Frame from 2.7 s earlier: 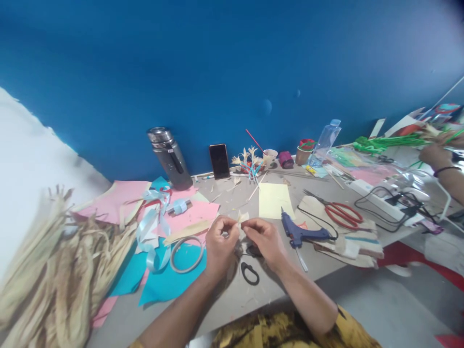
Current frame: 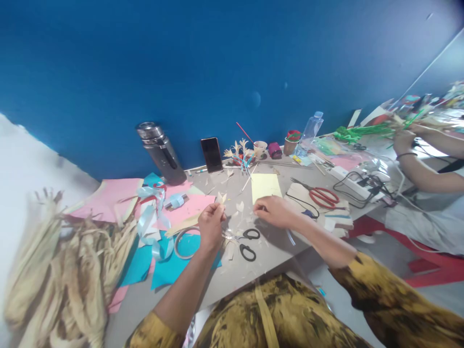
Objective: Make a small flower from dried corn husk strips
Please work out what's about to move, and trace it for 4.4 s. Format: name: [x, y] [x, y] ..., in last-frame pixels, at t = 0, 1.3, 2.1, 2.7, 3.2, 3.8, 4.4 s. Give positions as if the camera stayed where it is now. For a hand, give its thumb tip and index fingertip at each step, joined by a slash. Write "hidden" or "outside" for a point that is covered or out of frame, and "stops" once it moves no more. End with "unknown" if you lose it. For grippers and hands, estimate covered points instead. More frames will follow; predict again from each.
small corn husk flower: [221, 200] [233, 206] stops
left hand: [224, 206]/[222, 209] [233, 209]/[230, 212] [237, 212]/[233, 214] [235, 210]/[234, 213] [238, 212]/[237, 213] [233, 210]/[223, 207] [237, 212]/[231, 209]
right hand: [260, 214]/[256, 217] [243, 206]/[243, 204] [248, 212]/[239, 211] [240, 209]/[239, 210] [243, 207]/[242, 209] [249, 214]/[249, 211] [240, 213]/[240, 214]

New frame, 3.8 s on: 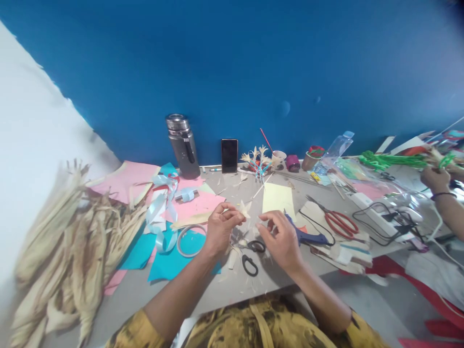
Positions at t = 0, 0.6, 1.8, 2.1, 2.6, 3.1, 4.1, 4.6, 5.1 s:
small corn husk flower: [244, 210] [246, 213] [250, 216] [253, 218] [253, 223] [255, 226] [258, 230] stops
left hand: [244, 215]/[234, 210] [249, 219]/[242, 214] [251, 223]/[242, 214] [254, 229]/[246, 217] [256, 231]/[252, 230] [259, 235]/[256, 236] [258, 237]/[255, 232] [260, 245]/[256, 241] [259, 239]/[254, 237]
right hand: [260, 223]/[260, 220] [252, 221]/[251, 221] [257, 222]/[255, 224] [260, 225]/[257, 227] [263, 228]/[255, 229] [263, 231]/[256, 232] [264, 231]/[258, 234] [264, 235]/[257, 240] [265, 234]/[258, 236]

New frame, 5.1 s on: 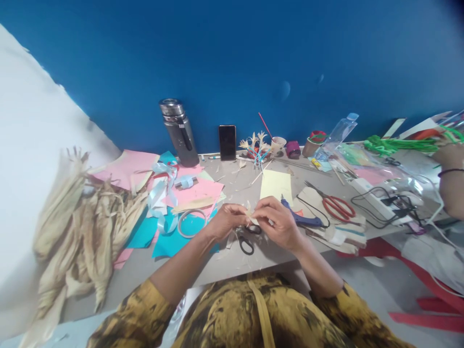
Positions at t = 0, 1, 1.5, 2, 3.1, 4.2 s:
small corn husk flower: [251, 214] [245, 204] [237, 199] [237, 200] [241, 200] [246, 203]
left hand: [253, 222]/[249, 220] [241, 206]/[241, 208] [233, 201]/[233, 203] [235, 202]/[234, 204] [246, 207]/[241, 209] [250, 209]/[247, 211]
right hand: [259, 217]/[252, 218] [277, 236]/[273, 238] [271, 240]/[267, 243] [271, 240]/[267, 244] [267, 216]/[262, 207] [267, 211]/[260, 213]

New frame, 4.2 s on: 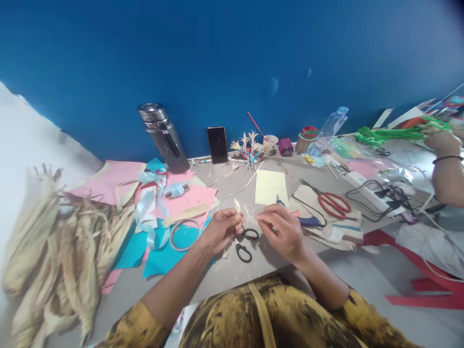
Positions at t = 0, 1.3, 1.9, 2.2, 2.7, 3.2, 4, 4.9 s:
small corn husk flower: [240, 211] [250, 221] [251, 221] [250, 220] [248, 219] [240, 212] [247, 216] [247, 217]
left hand: [244, 217]/[242, 219] [252, 229]/[249, 231] [251, 225]/[249, 230] [249, 223]/[247, 228] [250, 222]/[246, 229] [240, 217]/[237, 226] [246, 223]/[247, 229] [247, 222]/[247, 231]
right hand: [262, 218]/[255, 221] [260, 224]/[252, 228] [261, 224]/[255, 229] [260, 223]/[254, 229] [259, 224]/[253, 230] [261, 222]/[255, 226] [251, 219]/[253, 225] [248, 219]/[253, 228]

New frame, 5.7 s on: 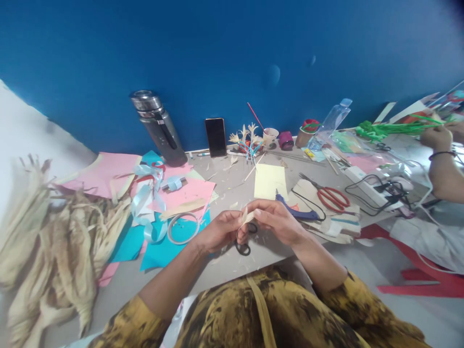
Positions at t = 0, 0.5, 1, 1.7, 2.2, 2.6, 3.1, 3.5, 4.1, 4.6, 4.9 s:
small corn husk flower: [248, 217] [245, 209] [248, 208] [249, 207] [247, 208] [246, 207] [247, 208] [244, 207] [241, 206] [243, 208] [245, 209]
left hand: [246, 218]/[244, 233] [246, 214]/[246, 226] [243, 209]/[245, 218] [248, 215]/[244, 218] [243, 210]/[241, 212] [245, 212]/[242, 210] [247, 213]/[243, 215] [244, 212]/[242, 214] [240, 206]/[237, 209] [239, 205]/[240, 210] [244, 210]/[242, 210]
right hand: [255, 213]/[245, 215] [247, 215]/[250, 220] [247, 210]/[255, 217] [253, 203]/[254, 211] [251, 205]/[253, 208] [248, 205]/[252, 209] [249, 207]/[251, 211] [246, 208]/[250, 212] [244, 204]/[247, 209] stops

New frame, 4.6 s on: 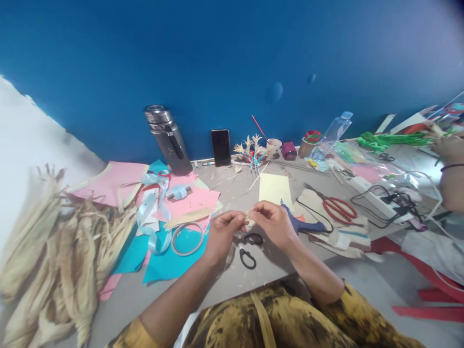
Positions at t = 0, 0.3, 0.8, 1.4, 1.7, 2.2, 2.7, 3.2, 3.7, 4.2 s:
small corn husk flower: [249, 218] [251, 220] [248, 215] [243, 213] [242, 211] [243, 214] [243, 215] [245, 213] stops

